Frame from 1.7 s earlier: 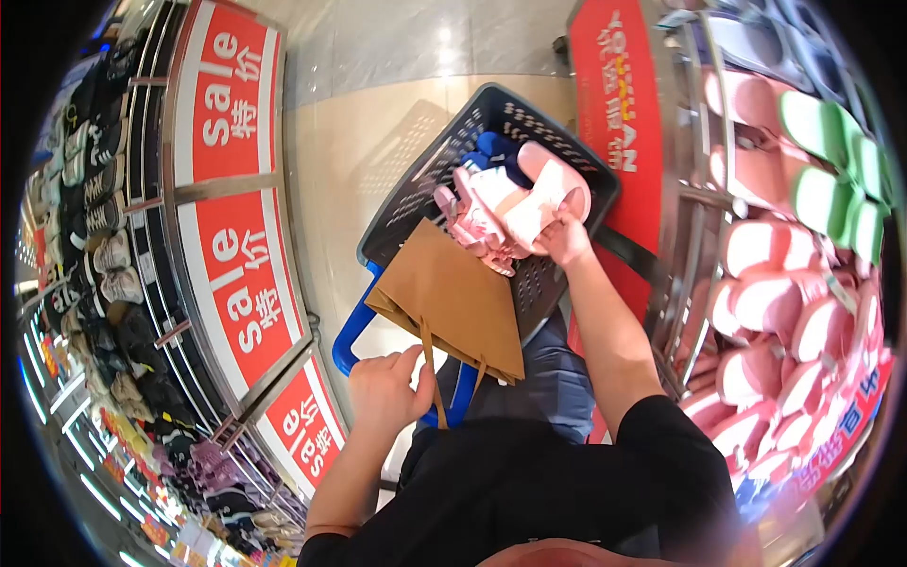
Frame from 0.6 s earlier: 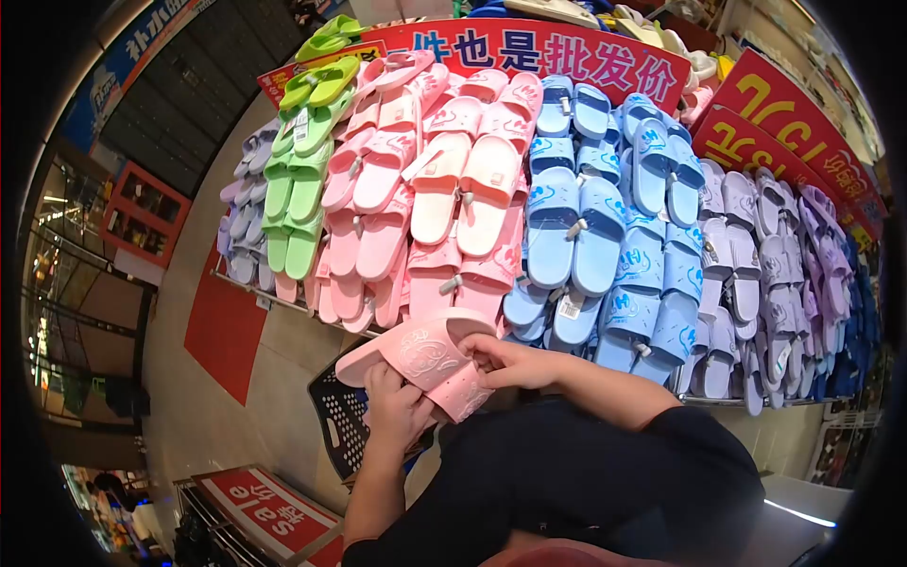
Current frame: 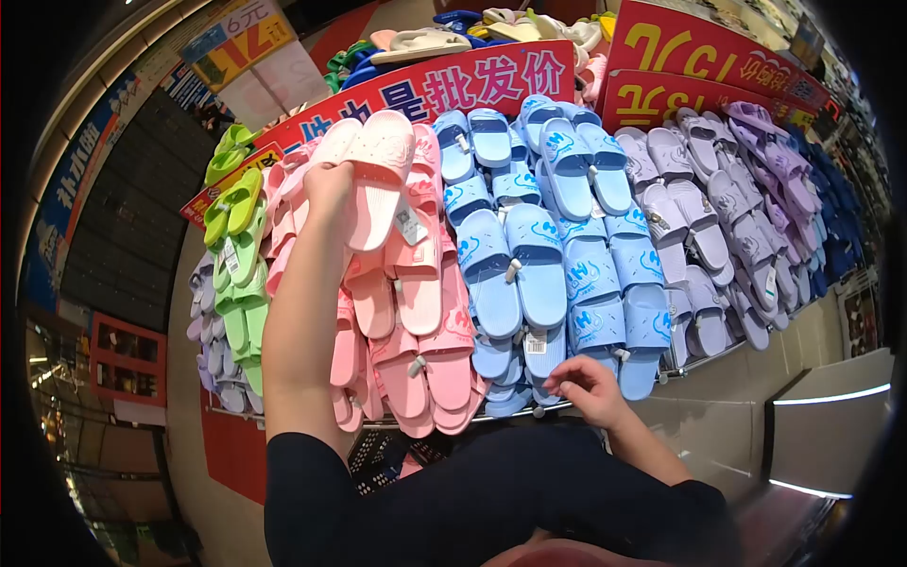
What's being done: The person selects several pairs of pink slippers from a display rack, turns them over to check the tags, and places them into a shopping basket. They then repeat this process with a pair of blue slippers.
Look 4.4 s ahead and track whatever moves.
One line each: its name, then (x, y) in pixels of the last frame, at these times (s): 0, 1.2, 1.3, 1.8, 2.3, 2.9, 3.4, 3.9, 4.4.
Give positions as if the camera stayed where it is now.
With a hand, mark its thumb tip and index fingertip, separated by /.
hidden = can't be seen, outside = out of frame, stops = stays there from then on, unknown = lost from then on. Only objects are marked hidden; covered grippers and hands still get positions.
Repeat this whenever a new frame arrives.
brown paper bag: (439, 525) (439, 525) (439, 525) (439, 525) (439, 525) (429, 528) (422, 536) (433, 529) (433, 529)
pale pink embossed slipper pair: (366, 170) (386, 154) (380, 152) (386, 125) stops
pink slipper pair with H logo: (427, 480) (427, 480) (427, 480) (427, 480) (427, 480) (427, 480) (427, 480) (427, 480) (409, 477)
left hand: (349, 168)/(349, 168) (420, 171)/(397, 166) (418, 165)/(394, 163) (446, 210)/(411, 179) (399, 473)/(371, 465) (429, 547)/(421, 548) (408, 542)/(399, 538) (422, 501)/(411, 497) (401, 489)/(400, 487)
right hand: (563, 386)/(554, 374) (580, 396)/(572, 385) (582, 401)/(574, 390) (588, 406)/(579, 397) (552, 419)/(540, 419) (444, 470)/(441, 472) (452, 490)/(449, 488) (495, 476)/(494, 474) (496, 479)/(494, 478)

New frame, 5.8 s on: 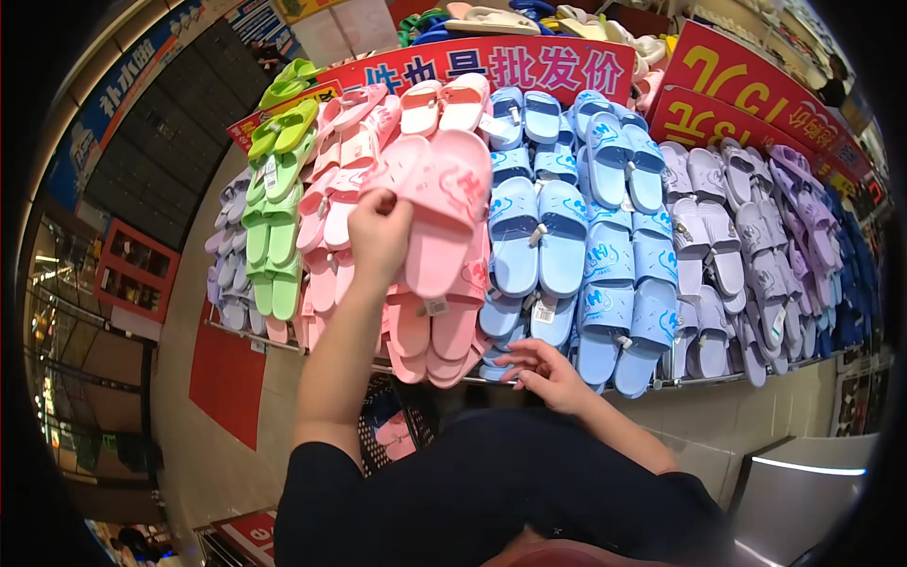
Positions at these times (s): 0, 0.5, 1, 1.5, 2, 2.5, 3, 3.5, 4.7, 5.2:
pink slipper pair with H logo: (429, 198) (437, 138) (430, 142) stops
pink slipper pair with H logo: (394, 434) (394, 434) (394, 434) (394, 434) (394, 434) (394, 434) (394, 434) (396, 433) (497, 346) (350, 150)
left hand: (406, 203)/(401, 205) (428, 130)/(415, 131) (394, 133)/(392, 133) (374, 321)/(371, 308) (343, 460)/(340, 458) (394, 453)/(397, 451) (406, 445)/(402, 444) (408, 437)/(403, 437) (476, 366)/(468, 348) (323, 157)/(324, 154)
right hand: (522, 374)/(510, 345) (547, 385)/(540, 371) (537, 385)/(529, 375) (516, 372)/(506, 366) (486, 389)/(476, 385) (449, 395)/(426, 390) (458, 387)/(437, 385) (462, 391)/(440, 384) (524, 406)/(502, 364) (549, 365)/(538, 335)

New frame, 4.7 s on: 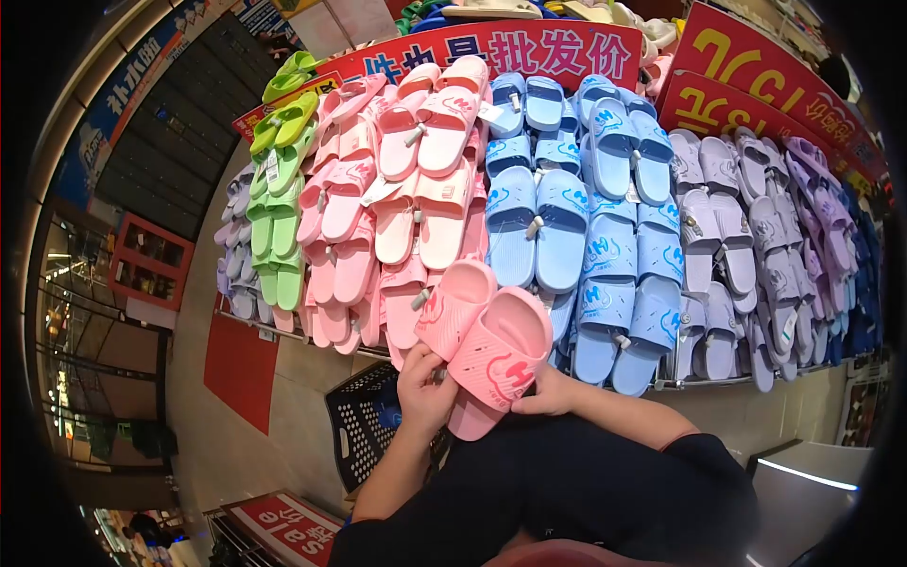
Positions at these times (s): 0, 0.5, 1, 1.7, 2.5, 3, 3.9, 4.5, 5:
black shopping basket with blue handle: (368, 422) (368, 422) (368, 422) (368, 422) (396, 449) (424, 475) (409, 463) stops
brown paper bag: (399, 479) (399, 479) (399, 479) (399, 479) (421, 475) (454, 473) (444, 493) stops
pink slipper pair with H logo: (482, 344) (340, 145) (331, 158) stops
pink slipper pair with white lettering: (415, 432) (415, 432) (415, 432) (415, 432) (430, 449) (434, 449) (442, 448) (452, 441) (433, 446)
dark blue slipper pair with H logo: (325, 420) (325, 420) (325, 420) (325, 420) (415, 471) (436, 486) (418, 440) stops
left hand: (461, 364)/(453, 346) (313, 155)/(314, 151) (319, 151)/(319, 149) (341, 461)/(335, 461) (427, 513)/(414, 514) (462, 508)/(453, 511) (436, 465)/(436, 469) (469, 449)/(469, 443) (445, 464)/(445, 461)
right hand: (507, 408)/(488, 363) (538, 364)/(529, 333) (513, 360)/(505, 344) (514, 375)/(496, 368) (571, 469)/(565, 462) (657, 479)/(654, 476) (570, 439)/(571, 436) (546, 434)/(546, 429) (539, 437)/(537, 434)

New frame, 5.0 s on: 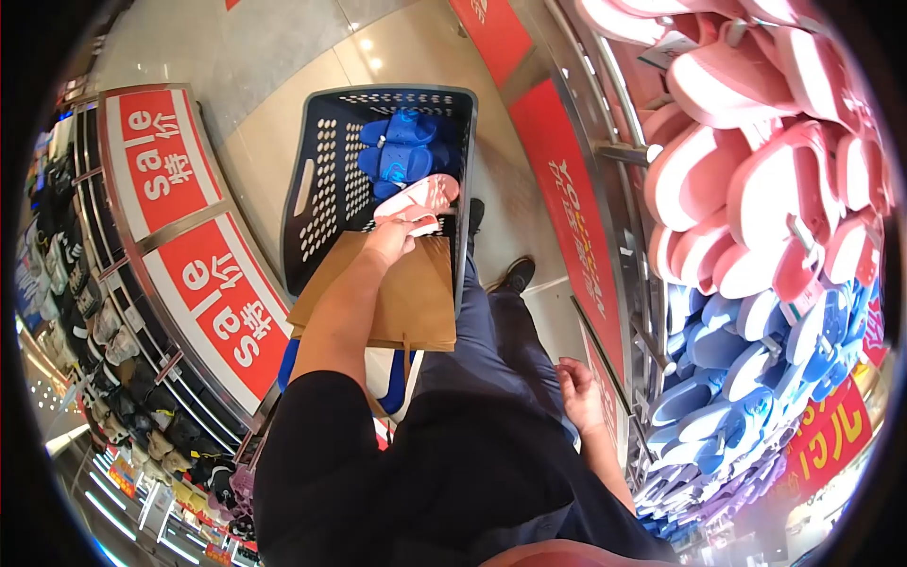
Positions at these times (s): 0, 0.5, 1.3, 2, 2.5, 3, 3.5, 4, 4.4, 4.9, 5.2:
black shopping basket with blue handle: (380, 213) (380, 213) (380, 213) (380, 213) (380, 213) (380, 213) (380, 213) (380, 213) (380, 213) (393, 217) (406, 238)
brown paper bag: (397, 293) (397, 293) (397, 293) hidden hidden hidden hidden hidden hidden (377, 304) (429, 312)
pink slipper pair with white lettering: (418, 203) (401, 300) (655, 461) (713, 512) (876, 379) hidden hidden hidden hidden hidden hidden
left hand: (409, 238)/(412, 234) (404, 337)/(394, 324) (624, 504)/(615, 497) (702, 520)/(747, 491) unknown
right hand: (562, 373)/(561, 362) (530, 404)/(528, 374) (658, 484)/(671, 450) (705, 566)/(737, 534) (809, 500)/(828, 452) (731, 474)/(737, 454) (701, 473)/(707, 457) (700, 472)/(705, 456) (697, 481)/(702, 466) (635, 493)/(632, 480) (588, 470)/(594, 455)

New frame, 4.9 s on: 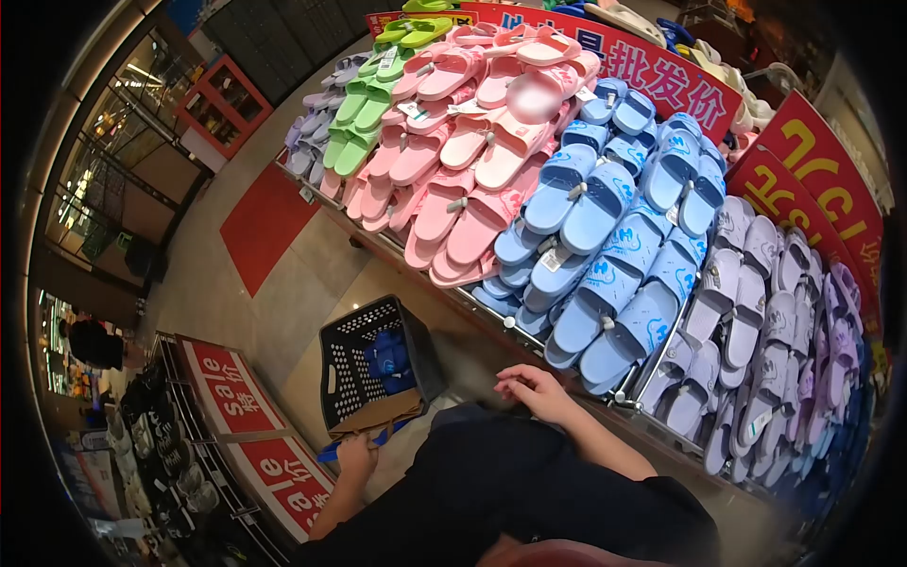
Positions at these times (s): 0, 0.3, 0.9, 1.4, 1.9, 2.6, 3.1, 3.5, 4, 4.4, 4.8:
black shopping basket with blue handle: (376, 369) (390, 388) (422, 450) (505, 494) (578, 496) (677, 506) (717, 525) (715, 532) (696, 536) (688, 543) (640, 534)
brown paper bag: (377, 412) (410, 412) hidden hidden hidden hidden (708, 514) (693, 540) (665, 556) (657, 566) outside
dark blue slipper pair with H logo: (390, 361) (398, 379) hidden hidden hidden hidden (722, 514) (721, 520) (709, 521) (706, 523) (649, 510)
left hand: (379, 450)/(367, 441) (397, 441)/(386, 435) (439, 451)/(427, 440) (508, 481)/(494, 468) (579, 488)/(566, 478) (681, 515)/(674, 508) (722, 536)/(710, 544) (723, 552)/(712, 560) outside outside (653, 526)/(641, 523)
right hand: (510, 384)/(499, 378) (541, 436)/(540, 424) (568, 566)/(563, 565) outside outside (722, 527)/(720, 524) (750, 514)/(747, 512) (752, 513)/(749, 513) (753, 512)/(750, 509) (748, 516)/(745, 512) (742, 521)/(739, 518)

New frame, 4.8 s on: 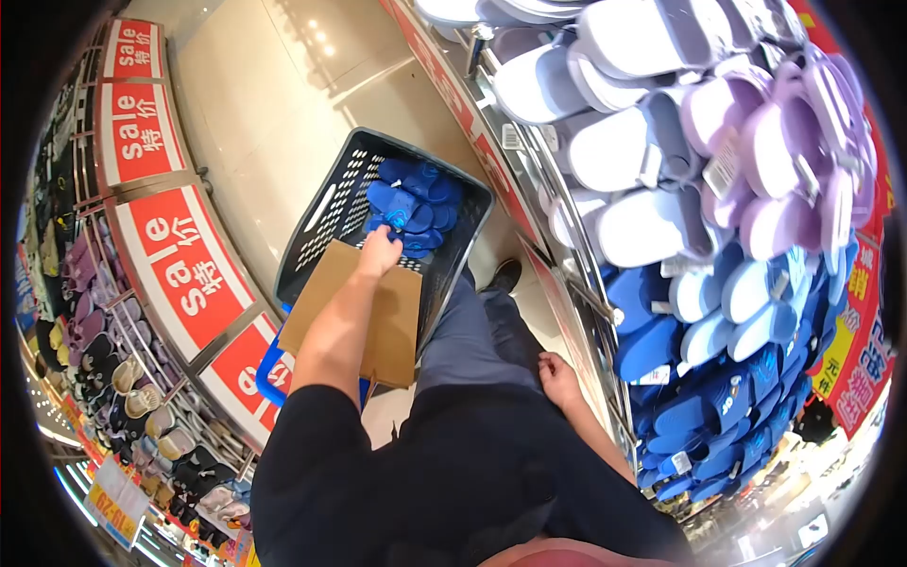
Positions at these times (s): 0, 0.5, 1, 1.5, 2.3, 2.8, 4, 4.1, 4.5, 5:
dark blue slipper pair with H logo: (404, 210) (399, 203) (418, 230) (586, 449) (748, 464) (810, 409) (803, 391) (800, 389) (803, 450) hidden
left hand: (397, 241)/(387, 229) (412, 212)/(393, 195) (416, 239)/(414, 242) (559, 470)/(555, 469) (717, 425)/(722, 401) (784, 411)/(795, 380) (447, 359)/(444, 352) (443, 352)/(441, 345) (423, 315)/(422, 312) (427, 248)/(424, 245)
right hand: (542, 364)/(542, 356) (538, 338)/(537, 327) (530, 352)/(528, 336) (552, 472)/(557, 413) (721, 502)/(748, 465) (785, 425)/(787, 419) (772, 396)/(785, 402) (771, 397)/(784, 401) (712, 415)/(739, 398) (574, 347)/(586, 309)

